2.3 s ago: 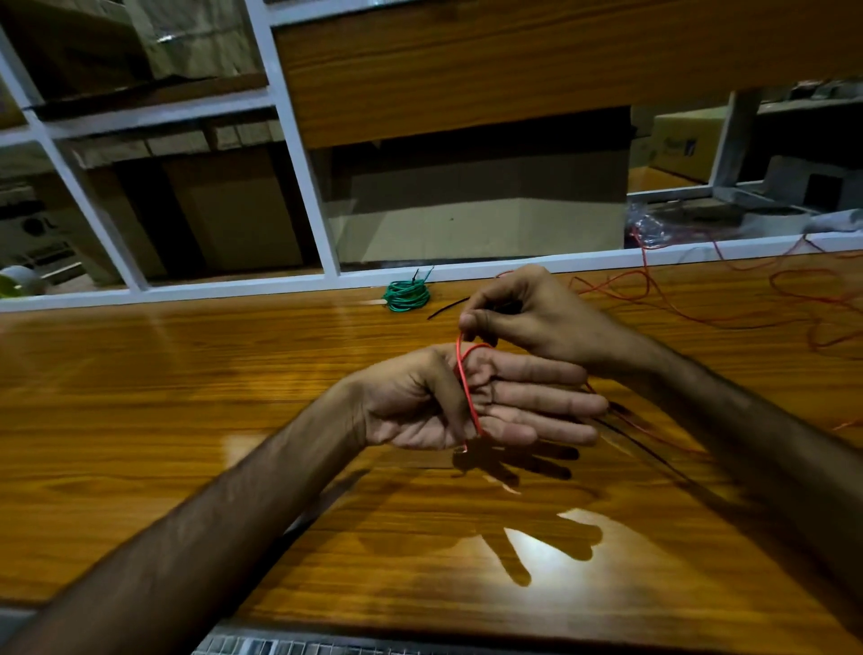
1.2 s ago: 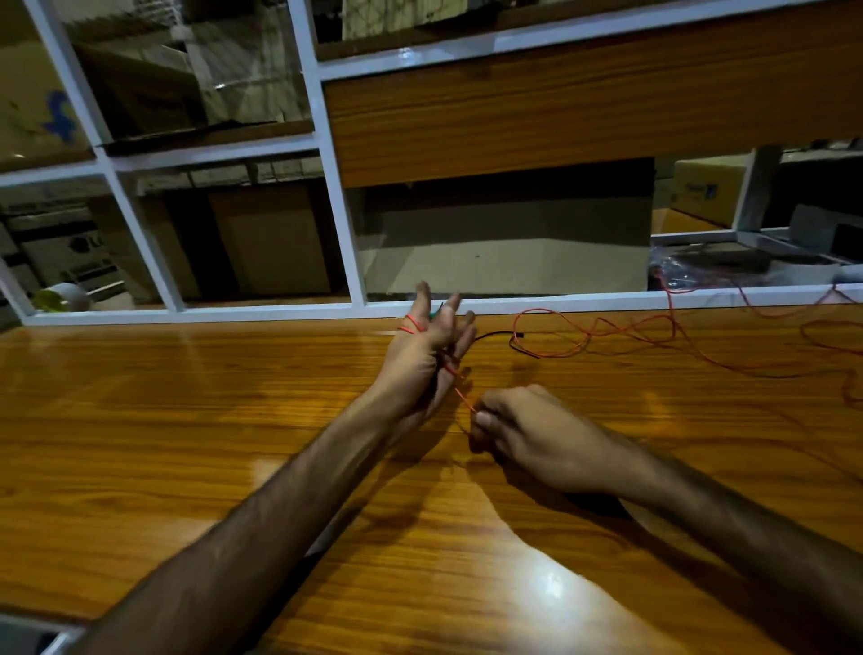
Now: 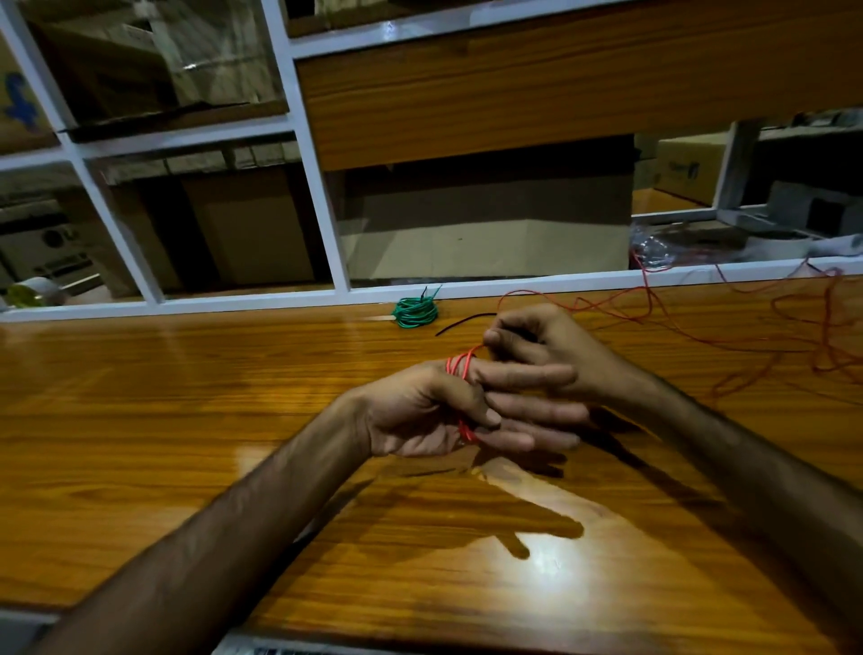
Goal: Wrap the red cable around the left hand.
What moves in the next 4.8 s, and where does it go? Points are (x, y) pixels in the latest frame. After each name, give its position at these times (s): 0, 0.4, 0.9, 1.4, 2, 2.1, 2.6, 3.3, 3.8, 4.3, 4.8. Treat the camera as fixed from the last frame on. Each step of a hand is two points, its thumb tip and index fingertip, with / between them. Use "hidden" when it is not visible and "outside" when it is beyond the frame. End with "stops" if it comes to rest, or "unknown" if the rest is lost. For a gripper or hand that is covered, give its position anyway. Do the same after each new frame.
red cable: (460, 367) (454, 355) (436, 366) (459, 410) (414, 319) (402, 319) (454, 398) (431, 342) (408, 324) (426, 379) (446, 404)
left hand: (492, 419)/(554, 376) (475, 344)/(480, 264) (440, 287)/(485, 323) (464, 297)/(558, 422) (342, 243)/(434, 252) (337, 251)/(413, 254) (451, 291)/(524, 397) (370, 226)/(513, 271) (367, 246)/(438, 258) (440, 284)/(508, 386) (474, 324)/(538, 464)
right hand: (481, 336)/(492, 358) (472, 375)/(473, 398) (451, 353)/(460, 366) (454, 344)/(463, 346) (457, 371)/(467, 398) (459, 371)/(471, 397) (443, 347)/(451, 345) (469, 374)/(460, 386) (485, 365)/(480, 390) (487, 327)/(483, 350) (473, 331)/(477, 341)

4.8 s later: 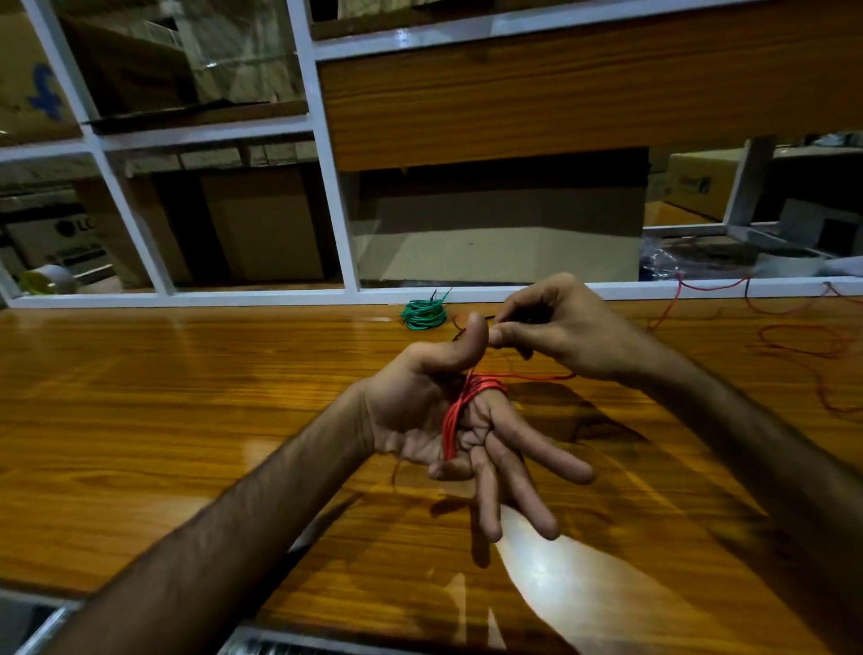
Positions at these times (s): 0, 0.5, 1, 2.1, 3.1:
red cable: (458, 405) (439, 336) (430, 345) (479, 356) (444, 331)
left hand: (491, 327)/(549, 468) (463, 280)/(501, 236) (432, 267)/(446, 261) (495, 398)/(543, 390) (454, 288)/(438, 248)
right hand: (486, 334)/(489, 344) (493, 318)/(493, 349) (497, 340)/(501, 363) (484, 314)/(504, 303) (472, 358)/(477, 382)

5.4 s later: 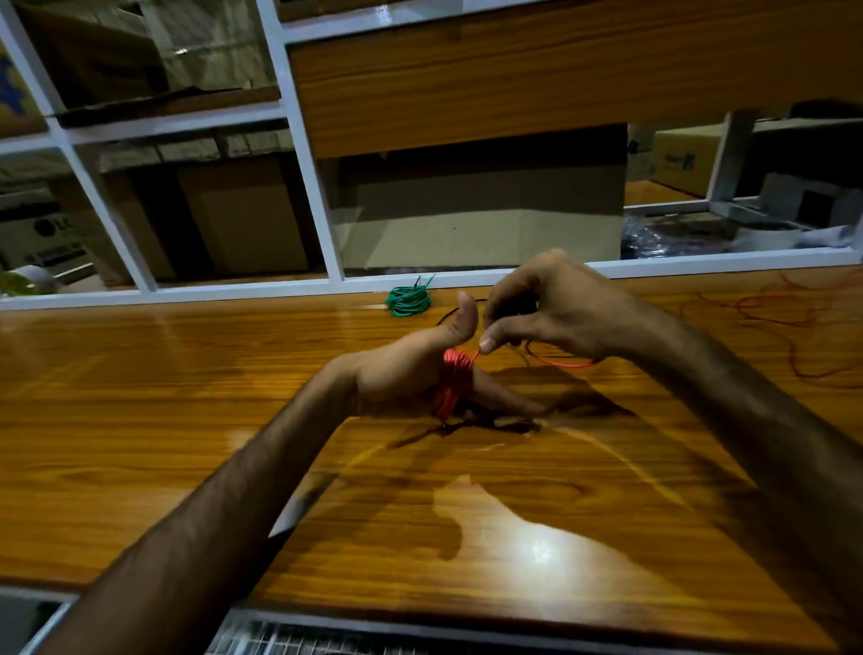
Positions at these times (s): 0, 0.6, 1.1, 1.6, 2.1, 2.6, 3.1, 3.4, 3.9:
red cable: (454, 378) (448, 346) (446, 330) (398, 287) (421, 275) (489, 337) (475, 320) (418, 285) (486, 370)
left hand: (475, 302)/(514, 397) (491, 395)/(545, 391) (467, 293)/(497, 243) (403, 249)/(415, 218) (461, 317)/(429, 222) (506, 379)/(533, 360) (508, 283)/(557, 236) (394, 213)/(430, 229) (496, 271)/(566, 357)
right hand: (479, 343)/(482, 334) (469, 331)/(462, 345) (495, 311)/(482, 323) (484, 333)/(469, 323) (491, 347)/(482, 341) (506, 321)/(500, 316) (492, 325)/(483, 343) (466, 350)/(473, 378) (502, 289)/(496, 295)

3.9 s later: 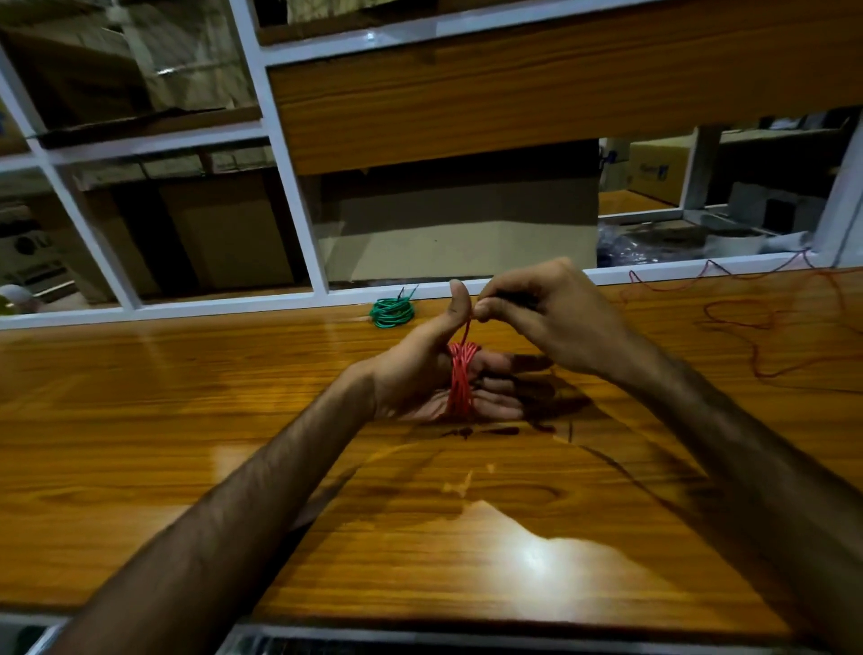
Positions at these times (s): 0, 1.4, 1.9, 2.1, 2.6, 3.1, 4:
red cable: (461, 380) (465, 392) (440, 325) (406, 311) (454, 388) (431, 318) (458, 399)
left hand: (468, 284)/(537, 365) (501, 309)/(554, 391) (392, 224)/(502, 257) (369, 239)/(427, 246) (475, 296)/(539, 405) (368, 225)/(484, 248) (476, 294)/(552, 407)
right hand: (472, 301)/(469, 307) (476, 312)/(471, 319) (469, 354)/(462, 372) (444, 366)/(455, 389) (458, 326)/(462, 329) (465, 347)/(461, 370) (463, 335)/(467, 344)

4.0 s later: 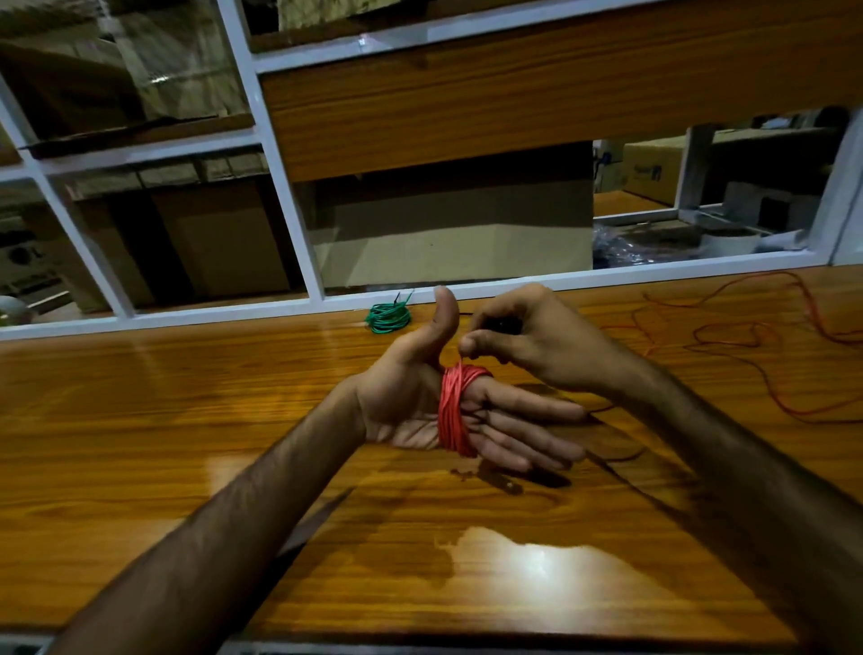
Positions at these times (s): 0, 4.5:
red cable: (454, 406) (434, 345)
left hand: (470, 300)/(550, 412) (393, 232)/(516, 290)
right hand: (459, 341)/(463, 350) (482, 354)/(470, 356)

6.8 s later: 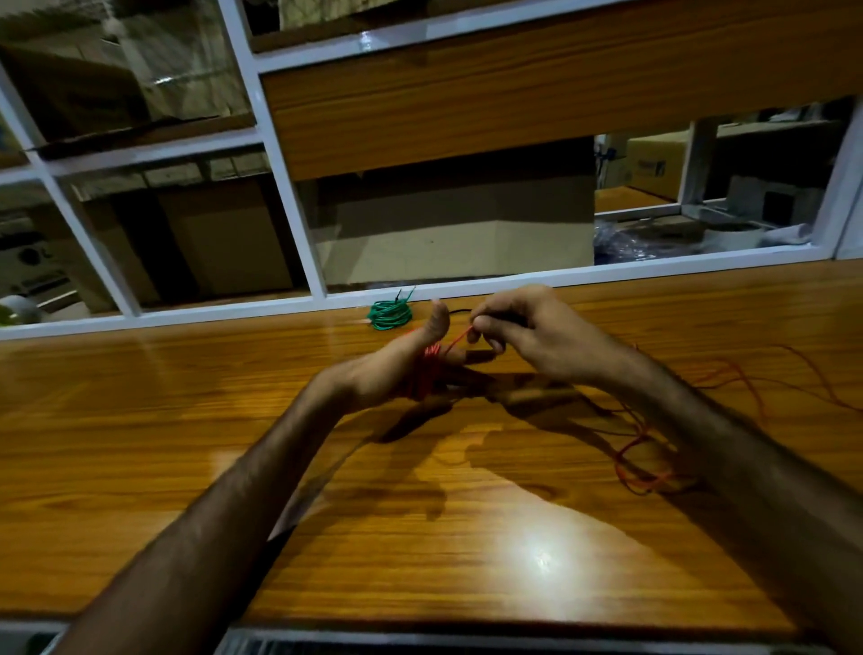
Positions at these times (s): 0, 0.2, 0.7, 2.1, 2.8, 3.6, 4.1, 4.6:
red cable: (426, 369) (438, 382) (448, 362) (445, 360) (434, 369) (428, 335) (354, 305) (436, 394)
left hand: (459, 300)/(496, 365) (446, 281)/(530, 394) (388, 234)/(570, 305) (396, 236)/(550, 309) (453, 291)/(491, 358) (356, 231)/(508, 256) (283, 230)/(330, 253) (455, 308)/(493, 405)
right hand: (479, 322)/(471, 337) (480, 305)/(472, 317) (469, 351)/(456, 350) (497, 326)/(496, 326) (461, 360)/(458, 370) (479, 325)/(469, 344) (448, 369)/(446, 399) (458, 355)/(455, 355)

